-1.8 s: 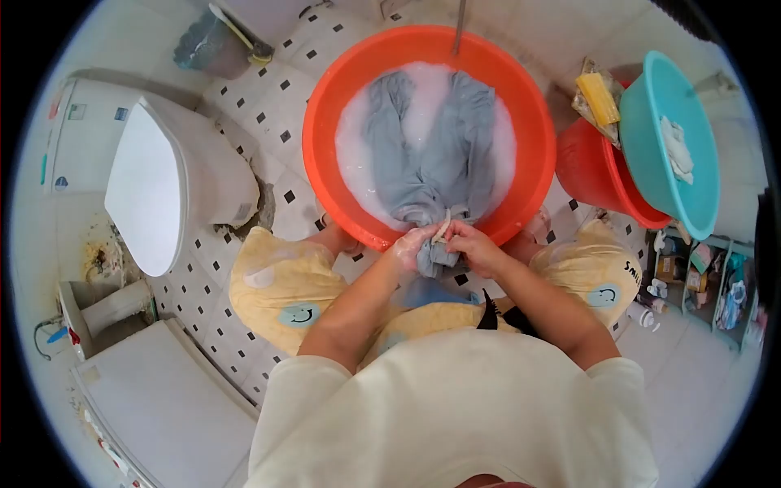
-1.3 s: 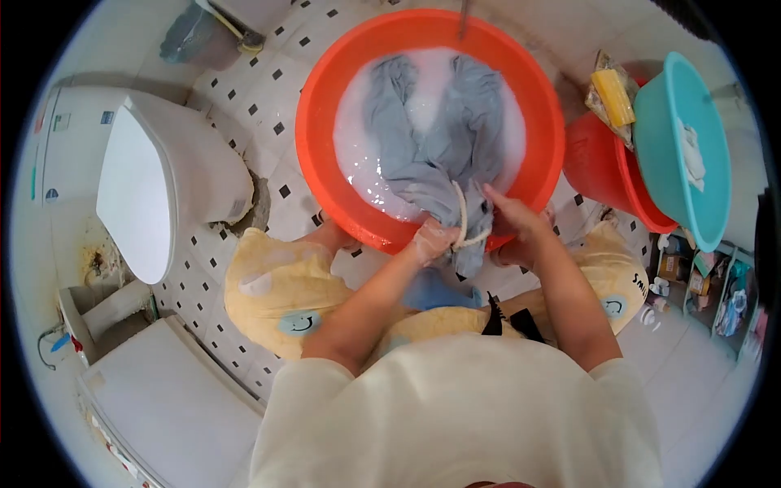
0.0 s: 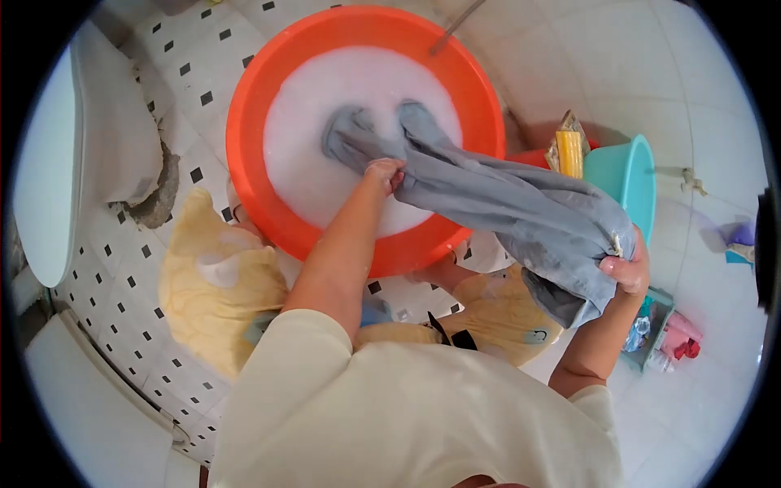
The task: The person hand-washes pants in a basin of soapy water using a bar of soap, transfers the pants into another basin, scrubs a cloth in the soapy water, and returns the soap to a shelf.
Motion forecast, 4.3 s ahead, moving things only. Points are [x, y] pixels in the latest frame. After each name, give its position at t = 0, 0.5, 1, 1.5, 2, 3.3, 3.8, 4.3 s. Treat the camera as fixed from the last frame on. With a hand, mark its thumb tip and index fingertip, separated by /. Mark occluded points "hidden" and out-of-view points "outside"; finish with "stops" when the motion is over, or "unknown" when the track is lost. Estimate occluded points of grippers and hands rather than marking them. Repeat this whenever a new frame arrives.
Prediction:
grey-blue pants with checked cuffs: [494, 198] [470, 139] [451, 167] [443, 154] [429, 134] [380, 186] [382, 183] [387, 187]
left hand: [406, 158]/[400, 164] [276, 45]/[288, 36] [424, 185]/[437, 185] [418, 162]/[431, 157] [423, 105]/[444, 98] [421, 189]/[424, 169] [424, 178]/[419, 154] [363, 186]/[399, 181]
right hand: [604, 266]/[594, 212] [577, 198]/[567, 180] [562, 206]/[550, 172] [556, 209]/[546, 169] [475, 227]/[466, 211] [406, 245]/[445, 192] [434, 213]/[439, 187] [464, 237]/[464, 222]

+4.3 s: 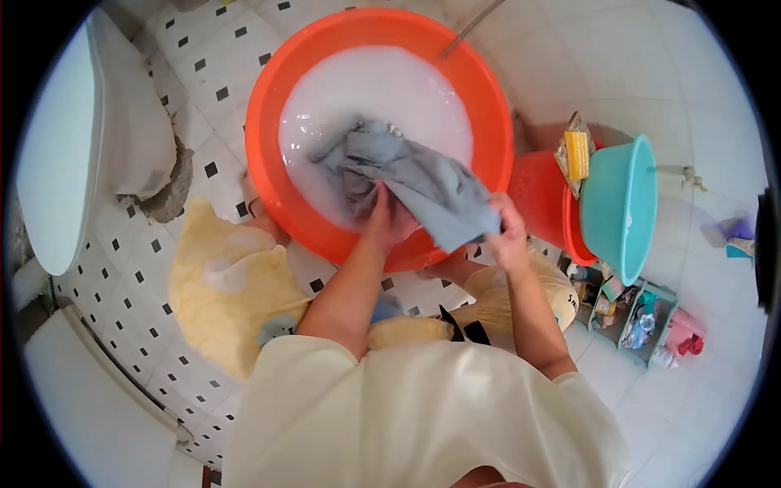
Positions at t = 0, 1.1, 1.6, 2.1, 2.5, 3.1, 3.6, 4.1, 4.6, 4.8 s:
grey-blue pants with checked cuffs: [409, 181] [402, 155] [405, 106] [408, 121] [396, 126] [381, 122] [404, 111] [453, 145] [407, 122] [393, 120]
yellow bar of soap: [577, 155] [577, 155] [577, 155] [577, 155] [577, 155] [577, 155] [577, 155] [577, 155] [576, 137] [577, 135]
left hand: [384, 181]/[418, 176] [454, 159]/[437, 157] [451, 149]/[420, 141] [418, 183]/[427, 163] [414, 178]/[417, 173] [361, 112]/[347, 107] [432, 159]/[429, 159] [447, 108]/[494, 121] [410, 112]/[422, 107] [399, 114]/[404, 111]
right hand: [483, 228]/[484, 214] [433, 157]/[423, 141] [449, 133]/[439, 126] [441, 159]/[439, 153] [446, 165]/[441, 160] [422, 199]/[429, 193] [445, 148]/[431, 151] [517, 167]/[501, 155] [571, 136]/[587, 126] [574, 133]/[589, 123]

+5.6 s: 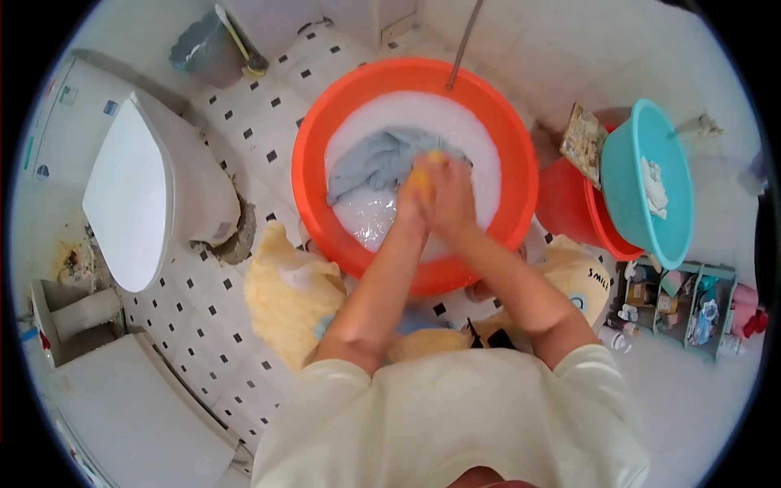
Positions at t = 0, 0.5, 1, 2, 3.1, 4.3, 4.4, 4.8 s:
grey-blue pants with checked cuffs: [384, 159] [375, 168] [368, 166] [372, 163] [384, 168] [427, 152] [424, 150] [412, 154]
yellow bar of soap: [426, 172] [427, 154] [418, 141] [410, 146] [424, 146] [533, 101] [570, 109] [588, 137]
left hand: [426, 170]/[435, 162] [434, 167]/[443, 153] [398, 159]/[427, 150] [399, 155]/[423, 144] [386, 158]/[407, 139] [428, 155]/[453, 152] [422, 154]/[445, 148] [424, 146]/[443, 136]
right hand: [421, 184]/[424, 157] [428, 160]/[432, 134] [407, 150]/[421, 131] [399, 161]/[405, 138] [410, 159]/[418, 134] [522, 104]/[536, 91] [562, 106]/[575, 98] [501, 127]/[510, 105]

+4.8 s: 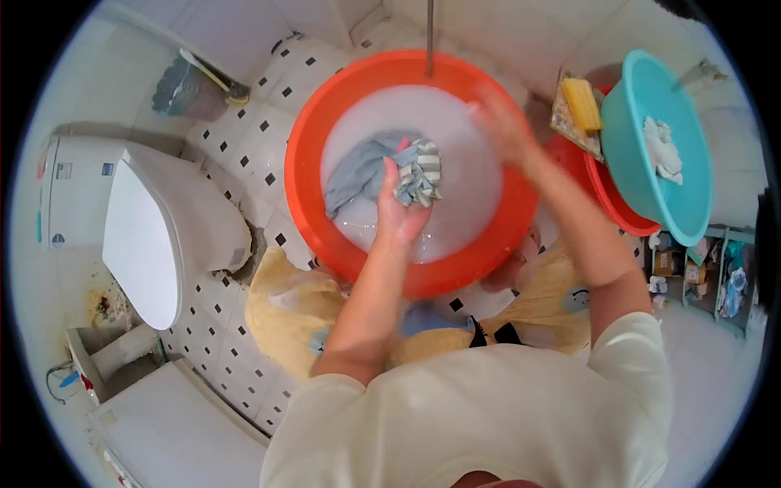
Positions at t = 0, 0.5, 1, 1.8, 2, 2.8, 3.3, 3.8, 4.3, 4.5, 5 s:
grey-blue pants with checked cuffs: [376, 168] [342, 194] [351, 184] [351, 192] [347, 188] [364, 177] [377, 185] [345, 219] [411, 203] [411, 207] [413, 187]
left hand: [385, 159]/[408, 141] [400, 182]/[423, 162] [400, 180]/[416, 169] [366, 175]/[382, 171] [372, 172]/[385, 169] [357, 171]/[374, 151] [381, 185]/[376, 166] [346, 186]/[369, 180] [392, 159]/[407, 164] [361, 142]/[371, 148] [353, 129]/[365, 153]
right hand: [472, 116]/[478, 89] [388, 255]/[389, 244] [403, 172]/[412, 170] [402, 182]/[417, 139] [395, 213]/[395, 166] [428, 160]/[404, 162] [419, 172]/[410, 160] [358, 262]/[365, 254] [410, 153]/[413, 148] [428, 195]/[427, 182] [439, 116]/[429, 131]

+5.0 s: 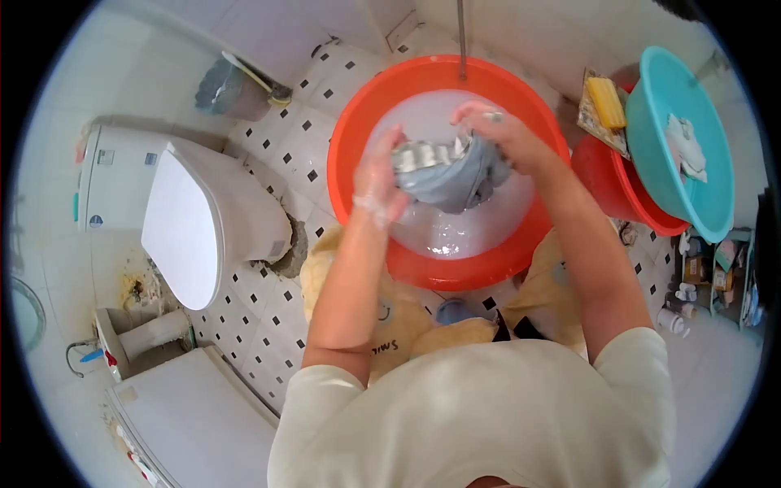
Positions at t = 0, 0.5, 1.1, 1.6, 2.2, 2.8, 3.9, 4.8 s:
grey-blue pants with checked cuffs: [447, 173] [438, 202] [452, 182] [459, 179] [436, 189] [449, 179] [466, 162] [455, 176]
left hand: [392, 120]/[403, 141] [421, 132]/[413, 149] [457, 159]/[454, 152] [385, 161]/[397, 146] [419, 128]/[433, 137] [421, 137]/[433, 140] [410, 151]/[404, 146] [414, 144]/[426, 136]
right hand: [469, 110]/[461, 125] [446, 196]/[441, 191] [462, 149]/[471, 147] [498, 160]/[482, 149] [428, 200]/[419, 184] [434, 106]/[444, 112] [532, 105]/[538, 104] [496, 170]/[496, 162]

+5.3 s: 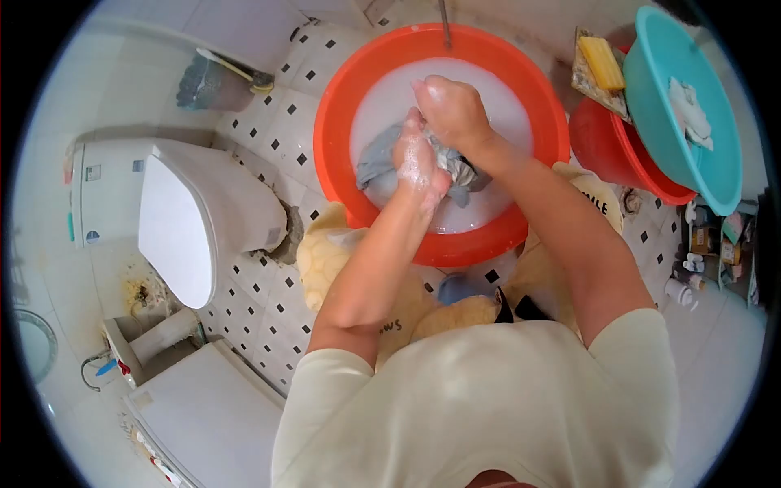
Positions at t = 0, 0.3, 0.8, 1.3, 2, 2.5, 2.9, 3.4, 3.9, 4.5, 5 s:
grey-blue pants with checked cuffs: [447, 165] [438, 166] [411, 138] [420, 143] [452, 149] [425, 149] [439, 164] [425, 142] [404, 151] [435, 152] [443, 127]
left hand: [408, 110]/[426, 123] [398, 108]/[414, 119] [336, 97]/[368, 91] [333, 102]/[347, 102] [399, 102]/[400, 143] [349, 99]/[368, 119] [395, 119]/[417, 136] [367, 95]/[383, 110] [349, 99]/[370, 121] [391, 102]/[412, 109] [409, 117]/[412, 113]
right hand: [412, 112]/[419, 116] [400, 105]/[410, 97] [425, 175]/[434, 163] [445, 152]/[458, 158] [473, 132]/[472, 122] [446, 144]/[445, 131] [405, 95]/[422, 98] [407, 69]/[414, 78] [404, 190]/[410, 176] [404, 92]/[411, 89] [453, 58]/[446, 74]

